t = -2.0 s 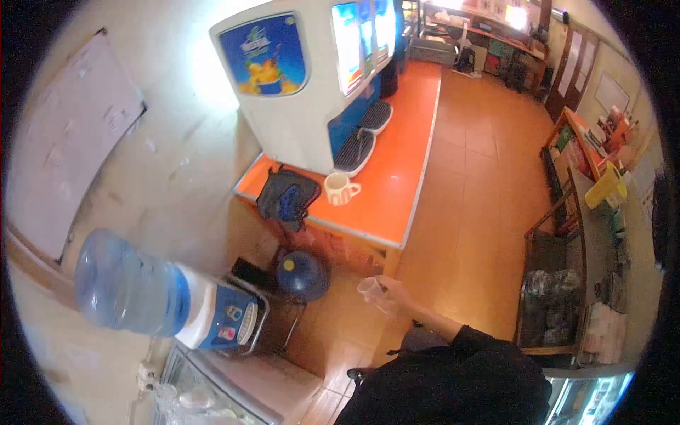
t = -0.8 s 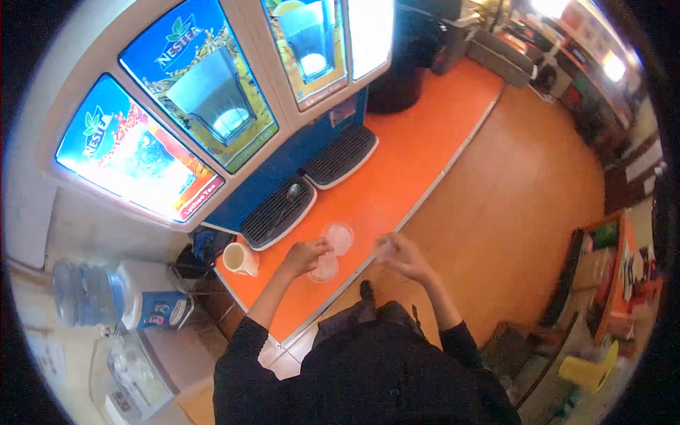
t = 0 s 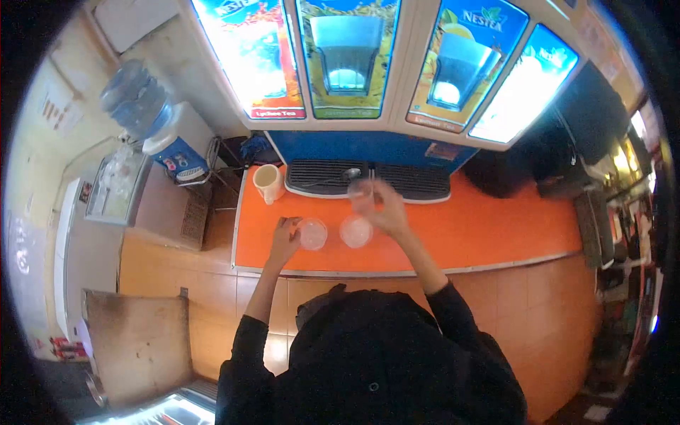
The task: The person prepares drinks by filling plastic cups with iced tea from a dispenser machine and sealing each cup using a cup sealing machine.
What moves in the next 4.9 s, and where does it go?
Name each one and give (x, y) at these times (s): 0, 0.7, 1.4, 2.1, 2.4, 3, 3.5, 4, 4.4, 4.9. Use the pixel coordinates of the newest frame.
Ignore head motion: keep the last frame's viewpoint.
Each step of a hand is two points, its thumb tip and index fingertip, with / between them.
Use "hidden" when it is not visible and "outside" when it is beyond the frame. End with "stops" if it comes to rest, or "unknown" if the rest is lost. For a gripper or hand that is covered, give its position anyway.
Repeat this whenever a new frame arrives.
tall clear measuring cup: (362, 195) (347, 139) (344, 140) (345, 142) (345, 142) (346, 141) (331, 152) (332, 165) (332, 168) (337, 176)
clear plastic cup with ice: (311, 234) (311, 235) (311, 235) (312, 234) (309, 235) (302, 219) (292, 170) (299, 184) (302, 194) (296, 206)
left hand: (299, 232)/(301, 221) (317, 255)/(288, 225) (303, 263)/(290, 219) (320, 248)/(309, 213) (317, 249)/(304, 215) (313, 232)/(294, 200) (306, 184)/(281, 144) (313, 199)/(289, 153) (316, 211)/(293, 163) (313, 220)/(284, 180)
right hand: (353, 206)/(363, 188) (330, 133)/(351, 124) (331, 132)/(347, 132) (333, 132)/(349, 130) (331, 131)/(350, 127) (331, 131)/(349, 128) (318, 161)/(336, 144) (329, 177)/(314, 162) (328, 187)/(307, 172) (327, 186)/(337, 169)

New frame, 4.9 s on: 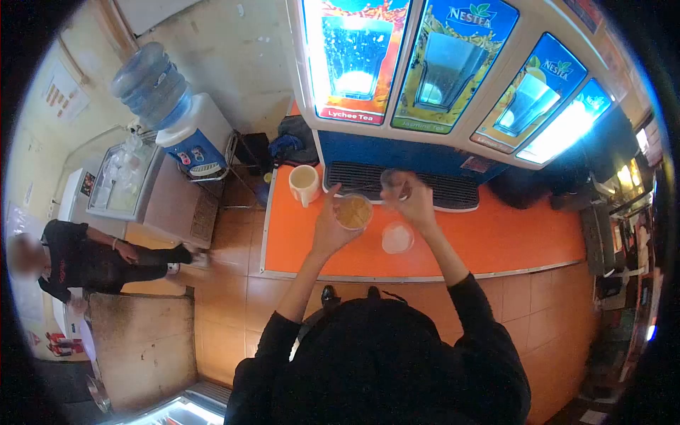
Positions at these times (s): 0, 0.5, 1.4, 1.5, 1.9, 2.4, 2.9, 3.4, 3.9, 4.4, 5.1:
tall clear measuring cup: (394, 184) (401, 148) (406, 149) (407, 149) (405, 148) (405, 149) (405, 149) (399, 169) (418, 174) (416, 186) (376, 158)
clear plastic cup with ice: (354, 212) (335, 242) stops
clear plastic cup with ice: (397, 238) (397, 238) (396, 237) (387, 226) (353, 182) (356, 172) (358, 168) (368, 177) (383, 195) (381, 196) (301, 209)
left hand: (368, 227)/(338, 184) (348, 252)/(320, 222) (404, 247)/(395, 214) (395, 238)/(385, 206) (362, 198)/(345, 159) (371, 187)/(344, 145) (372, 181)/(348, 138) (380, 192)/(360, 145) (393, 211)/(379, 161) (393, 213)/(374, 168) (317, 224)/(287, 183)
right hand: (385, 194)/(394, 177) (388, 139)/(403, 140) (386, 140)/(404, 139) (387, 140)/(406, 136) (388, 139)/(408, 136) (389, 137)/(407, 135) (391, 141)/(411, 136) (396, 176)/(403, 156) (403, 192)/(393, 176) (408, 201)/(406, 182) (364, 176)/(383, 161)

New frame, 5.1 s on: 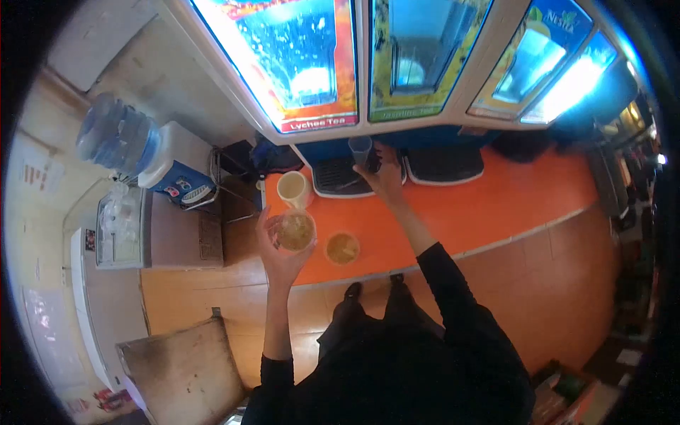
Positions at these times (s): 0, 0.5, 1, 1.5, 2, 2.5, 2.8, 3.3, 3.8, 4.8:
tall clear measuring cup: (362, 153) (391, 170) hidden hidden hidden hidden hidden hidden hidden hidden
clear plastic cup with ice: (342, 249) (463, 313) (540, 348) (568, 406) hidden hidden hidden hidden hidden hidden
clear plastic cup with ice: (294, 232) (311, 255) (540, 290) (596, 360) (594, 398) (587, 405) stops
left hand: (315, 243)/(271, 209) (328, 265)/(301, 228) (544, 311)/(562, 285) (593, 371)/(606, 363) unknown
right hand: (355, 171)/(372, 149) (348, 264)/(345, 233) (538, 350)/(547, 342) (568, 403)/(572, 405) unknown

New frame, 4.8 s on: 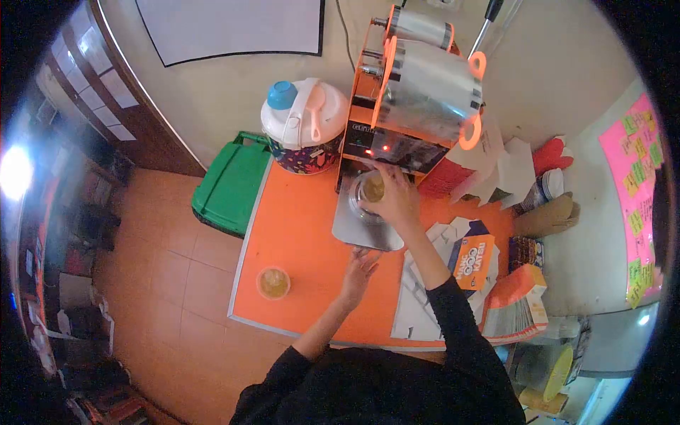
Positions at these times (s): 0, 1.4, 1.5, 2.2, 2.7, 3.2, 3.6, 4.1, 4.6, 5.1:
roll of plastic sealing film: (430, 93) (434, 91) (413, 87) (429, 98) (435, 86) (431, 87) (442, 86) (432, 80) (450, 78) (428, 85)
left hand: (363, 255)/(363, 241) (367, 117)/(370, 103) (371, 120)/(377, 105) (437, 155)/(412, 110) (426, 84)/(386, 51) (394, 45)/(396, 42) (382, 31)/(384, 35) (425, 58)/(408, 43) (310, 166)/(299, 162) (364, 263)/(351, 255)
right hand: (364, 207)/(377, 163) (420, 131)/(455, 73) (415, 102)/(422, 31) (442, 20)/(424, 13) (470, 58)/(456, 44) (468, 73)/(459, 55) (474, 74)/(470, 63) (413, 112)/(411, 48) (433, 77)/(430, 49) (416, 111)/(416, 44)

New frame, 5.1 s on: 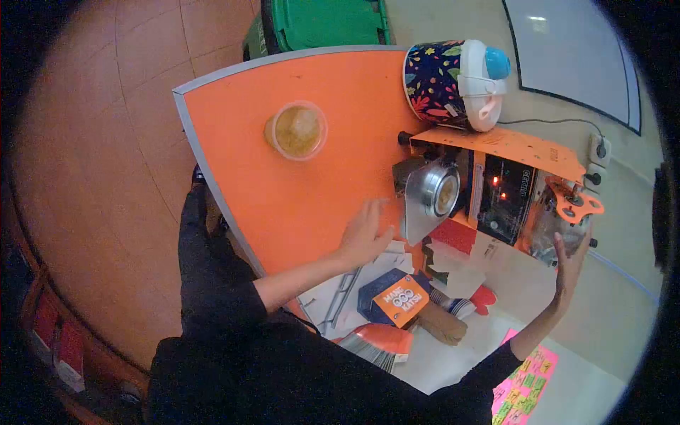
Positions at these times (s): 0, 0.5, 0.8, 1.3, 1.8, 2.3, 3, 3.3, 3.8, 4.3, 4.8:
metal sliding tray of the cup sealer: (430, 199) (432, 197) (443, 190) (450, 183) (499, 219) hidden hidden hidden hidden hidden hidden
cup sealer lever with black grip: (593, 243) (593, 243) (593, 243) (593, 243) (593, 243) (591, 240) (494, 312) hidden hidden hidden hidden
left hand: (389, 227)/(381, 205) (404, 217)/(402, 210) (420, 207)/(419, 204) (445, 186)/(443, 187) (494, 225)/(509, 203) (525, 270)/(565, 265) (505, 312)/(525, 314) (367, 422)/(381, 424) outside outside outside
right hand: (556, 233)/(588, 222) (553, 221)/(589, 214) (553, 224)/(591, 212) (555, 224)/(591, 220) (555, 226)/(589, 219) (600, 236)/(594, 233) (484, 315)/(494, 298) (235, 362)/(239, 354) outside outside outside

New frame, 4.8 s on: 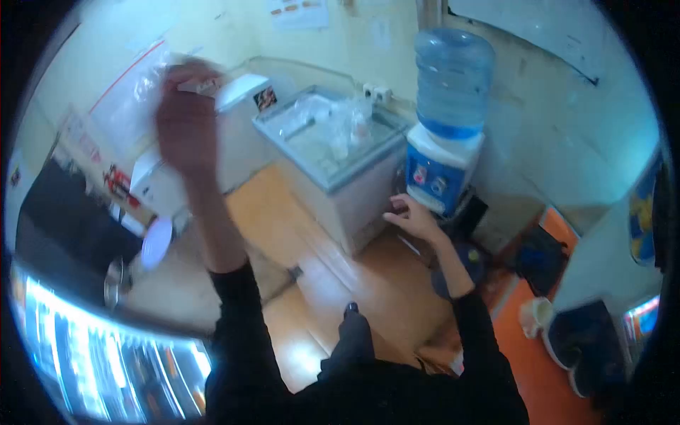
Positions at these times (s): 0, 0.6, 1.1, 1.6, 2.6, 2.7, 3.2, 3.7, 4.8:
tall clear measuring cup: (581, 336) (581, 336) (581, 336) (581, 336) (603, 343) (602, 342) stops
clear plastic cup with ice: hidden (322, 115) (389, 174) (531, 368) (535, 374) (535, 374) (534, 372) (535, 373) (550, 367)
clear plastic cup with ice: hidden (357, 124) (464, 271) (538, 389) stops
left hand: (219, 85)/(236, 70) (339, 133)/(336, 115) (384, 183)/(397, 156) (514, 379)/(538, 354) (522, 389)/(538, 353) (523, 388)/(537, 352) (524, 384)/(535, 349) (526, 383)/(537, 350) (541, 376)/(550, 346)
right hand: (385, 216)/(393, 203) (330, 151)/(339, 133) (452, 274)/(482, 271) (527, 382)/(553, 387) (608, 335)/(616, 337) stops

